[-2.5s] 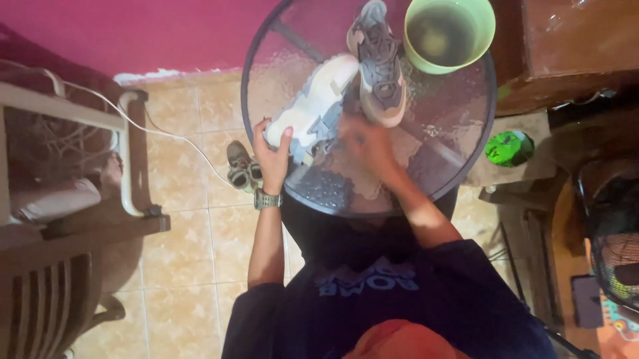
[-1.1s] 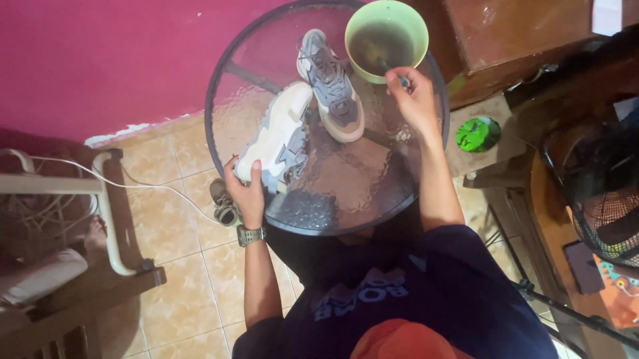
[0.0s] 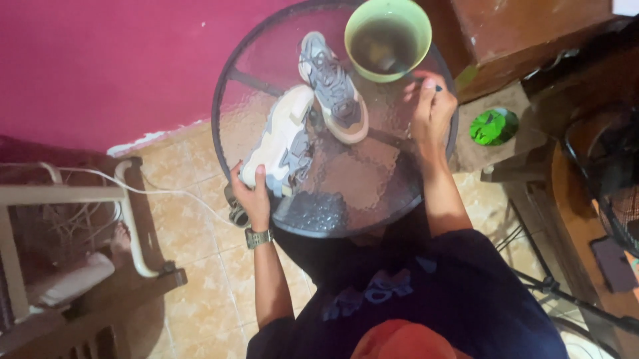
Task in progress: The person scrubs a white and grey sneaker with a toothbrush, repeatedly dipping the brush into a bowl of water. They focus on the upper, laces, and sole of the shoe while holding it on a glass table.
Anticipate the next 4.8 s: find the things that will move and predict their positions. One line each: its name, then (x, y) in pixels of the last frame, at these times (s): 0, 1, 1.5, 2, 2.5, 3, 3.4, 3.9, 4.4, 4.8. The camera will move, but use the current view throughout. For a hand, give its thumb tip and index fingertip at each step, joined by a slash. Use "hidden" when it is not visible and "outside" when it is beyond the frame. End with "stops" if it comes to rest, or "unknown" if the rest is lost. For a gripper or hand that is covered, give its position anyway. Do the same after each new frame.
blue toothbrush: (419, 81) (389, 89) (402, 75) (303, 136) (304, 129) (303, 129) (304, 132) (306, 126) (279, 184) (297, 143)
left hand: (261, 167)/(244, 162) (262, 166)/(245, 163) (261, 167)/(244, 164) (283, 176)/(242, 161) (281, 174)/(242, 161) (278, 174)/(241, 162) (280, 173)/(243, 161) (275, 172)/(241, 162) (280, 173)/(242, 163) (279, 175)/(239, 160)
right hand: (432, 79)/(414, 75) (401, 105)/(401, 96) (415, 107)/(413, 91) (323, 151)/(319, 147) (321, 145)/(317, 140) (320, 144)/(319, 136) (322, 150)/(318, 142) (323, 145)/(319, 137) (298, 189)/(293, 184) (312, 172)/(308, 166)

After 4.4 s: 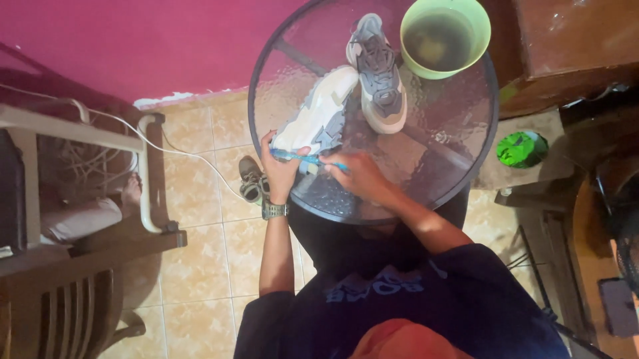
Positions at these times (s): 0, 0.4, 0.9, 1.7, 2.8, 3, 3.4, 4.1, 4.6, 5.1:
white and grey sneaker: (318, 114) (315, 117) (314, 119) (315, 119) (320, 118) (319, 116) (318, 116) (318, 120) (315, 147) (315, 147)
blue toothbrush: (309, 159) (334, 122) (313, 150) (319, 148) (358, 107) (353, 109) (369, 96) (365, 98) (361, 147) (373, 153)
left hand: (310, 148)/(276, 130) (310, 150)/(274, 127) (258, 161)/(270, 125) (252, 154)/(271, 129) (313, 150)/(279, 128) (311, 148)/(278, 127) (307, 146)/(277, 128) (307, 155)/(282, 128) (258, 138)/(276, 138) (258, 137)/(276, 138)
right hand: (326, 167)/(322, 161) (343, 153)/(340, 146) (329, 168)/(326, 161) (336, 164)/(332, 156) (369, 131)/(369, 123) (363, 134)/(364, 124) (374, 120)/(376, 114) (374, 123)/(375, 112) (370, 167)/(369, 155) (384, 174)/(381, 163)

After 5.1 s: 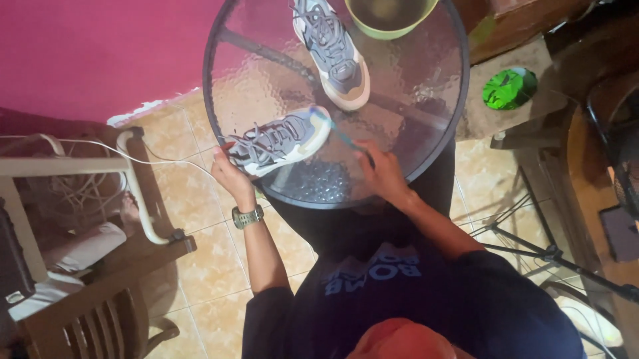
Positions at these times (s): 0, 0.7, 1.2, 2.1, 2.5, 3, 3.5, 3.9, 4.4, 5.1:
white and grey sneaker: (279, 142) (279, 139) (264, 129) (255, 120) stops
blue toothbrush: (340, 135) (352, 124) (343, 135) (325, 131) (318, 128) (298, 149) (304, 121) (312, 117) (305, 130) (311, 111)
left hand: (215, 146)/(236, 142) (224, 160)/(238, 149) (270, 157)/(236, 150) (242, 129)/(227, 133) (231, 128)/(224, 137) (230, 130)/(229, 138) (228, 129)/(225, 135) (227, 123)/(219, 134) (227, 128)/(225, 134) (231, 135)/(228, 140)
right hand: (357, 155)/(352, 143) (367, 145)/(363, 135) (363, 144)/(357, 129) (349, 144)/(341, 138) (344, 137)/(336, 130) (330, 156)/(326, 154) (333, 138)/(326, 131) (339, 139)/(332, 129) (334, 144)/(325, 136) (336, 129)/(330, 119)

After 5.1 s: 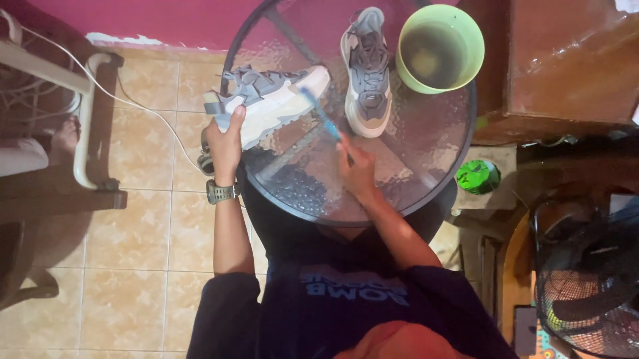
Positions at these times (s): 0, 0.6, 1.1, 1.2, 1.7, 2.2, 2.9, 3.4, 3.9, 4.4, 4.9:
white and grey sneaker: (268, 100) (267, 98) (267, 85) (272, 81) (271, 84) (273, 83) (272, 83) (275, 84) stops
blue toothbrush: (326, 120) (300, 132) (310, 117) (294, 140) (291, 152) (294, 140) (302, 128) (305, 124) (297, 137) (287, 152) (293, 146)
left hand: (244, 105)/(235, 109) (240, 97)/(231, 103) (241, 87)/(224, 105) (247, 82)/(224, 98) (253, 86)/(239, 90) (257, 91)/(248, 93) (257, 87)/(245, 90) (258, 93)/(248, 93) (256, 90)/(244, 94) (257, 90)/(256, 92) (256, 89)/(255, 96)
right hand: (340, 147)/(339, 135) (322, 154)/(320, 141) (328, 144)/(326, 132) (316, 160)/(311, 149) (314, 166)/(310, 157) (315, 161)/(303, 159) (316, 145)/(312, 134) (319, 142)/(315, 130) (314, 152)/(307, 143) (309, 161)/(298, 154) (313, 157)/(303, 151)

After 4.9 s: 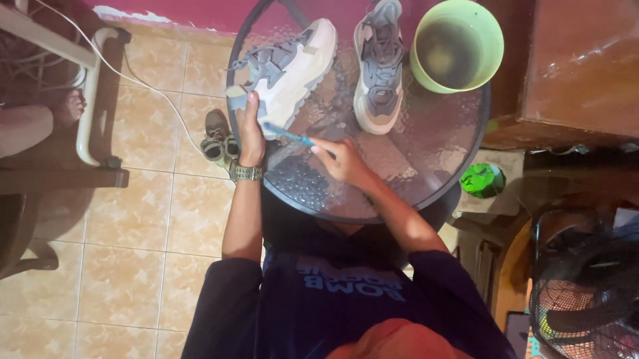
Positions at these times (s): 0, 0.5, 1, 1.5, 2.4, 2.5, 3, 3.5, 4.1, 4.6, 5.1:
blue toothbrush: (298, 138) (294, 138) (289, 145) (284, 148) (279, 146) (280, 149) (284, 137) (288, 141) (292, 143) (303, 130) (317, 114)
left hand: (262, 78)/(261, 84) (252, 81)/(258, 94) (256, 82)/(261, 94) (253, 83)/(264, 90) (253, 90)/(265, 88) (256, 92)/(266, 92) (255, 92)/(261, 88) (253, 83)/(258, 94) (238, 78)/(250, 74) (236, 77)/(244, 74) (235, 77)/(244, 75)
right hand: (318, 150)/(307, 143) (314, 154)/(306, 145) (311, 157)/(303, 150) (304, 161)/(295, 151) (296, 162)/(288, 151) (295, 164)/(283, 152) (300, 156)/(292, 143) (305, 158)/(297, 145) (312, 159)/(302, 149) (318, 148)/(313, 141) (332, 127)/(330, 124)

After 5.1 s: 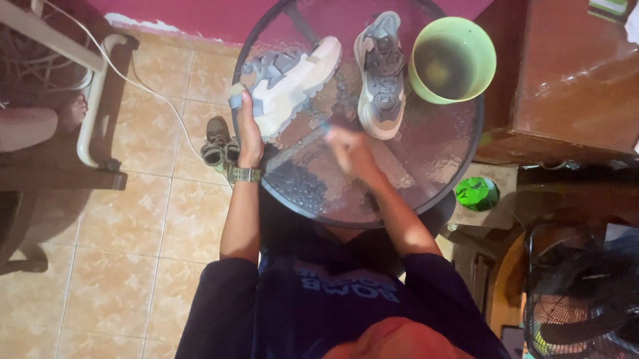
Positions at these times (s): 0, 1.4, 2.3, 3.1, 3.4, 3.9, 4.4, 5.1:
white and grey sneaker: (287, 86) (283, 109) (286, 108) (287, 115) (286, 115) (294, 120) (297, 122) (289, 120)
blue toothbrush: (319, 122) (345, 119) (340, 128) (359, 102) (353, 116) (353, 120) (362, 118) (342, 151)
left hand: (244, 81)/(252, 81) (239, 93)/(256, 101) (245, 94)/(255, 99) (245, 114)/(239, 95) (242, 119)/(241, 99) (257, 126)/(260, 112) (269, 127)/(255, 131) (253, 112)/(247, 124)
right hand: (333, 134)/(331, 131) (360, 140)/(353, 141) (353, 147)/(346, 151) (367, 125)/(360, 124) (362, 135)/(356, 132) (364, 135)/(358, 134) (380, 134)/(371, 131) (363, 162)/(356, 165)

